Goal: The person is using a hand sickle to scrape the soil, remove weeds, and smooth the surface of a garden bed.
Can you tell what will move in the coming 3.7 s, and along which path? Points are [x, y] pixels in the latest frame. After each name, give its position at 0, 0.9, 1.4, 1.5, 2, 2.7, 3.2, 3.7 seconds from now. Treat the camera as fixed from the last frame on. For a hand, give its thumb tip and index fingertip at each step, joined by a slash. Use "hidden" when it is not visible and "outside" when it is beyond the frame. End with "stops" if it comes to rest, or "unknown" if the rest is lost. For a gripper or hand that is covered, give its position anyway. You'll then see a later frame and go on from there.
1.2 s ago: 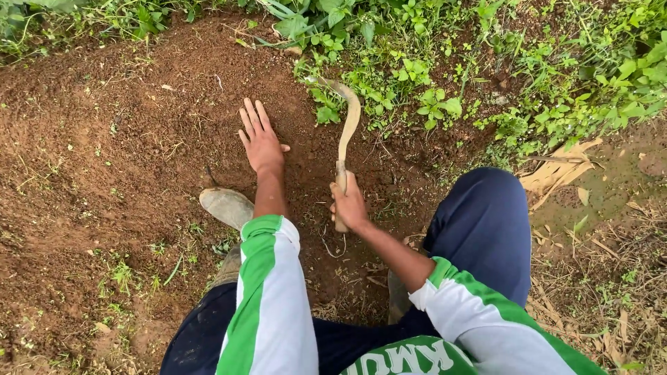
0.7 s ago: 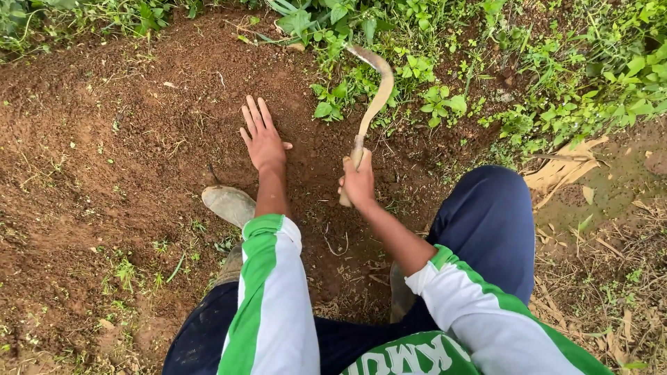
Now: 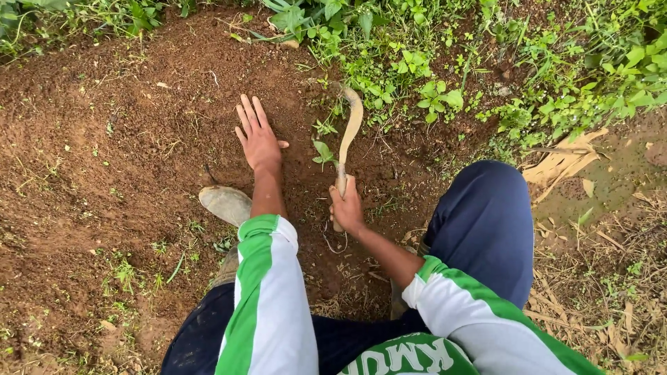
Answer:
curved hand sickle with wooden handle: [344, 148] [345, 158] [361, 126] [355, 140] [359, 129] [334, 133] [344, 116] [344, 175]
small broad-leaved green weed: [324, 154] [332, 192] [336, 212] stops
left hand: [287, 145]/[254, 98] [285, 147]/[253, 100] [285, 146]/[253, 99] [284, 146]/[253, 101] [280, 146]/[252, 101] [273, 148]/[250, 99] stops
right hand: [333, 188]/[337, 181] [338, 195]/[341, 188] [345, 144]/[342, 150] [343, 159]/[340, 164] [342, 148]/[342, 150] [327, 159]/[327, 161] [332, 140]/[332, 141] [339, 202]/[338, 203]

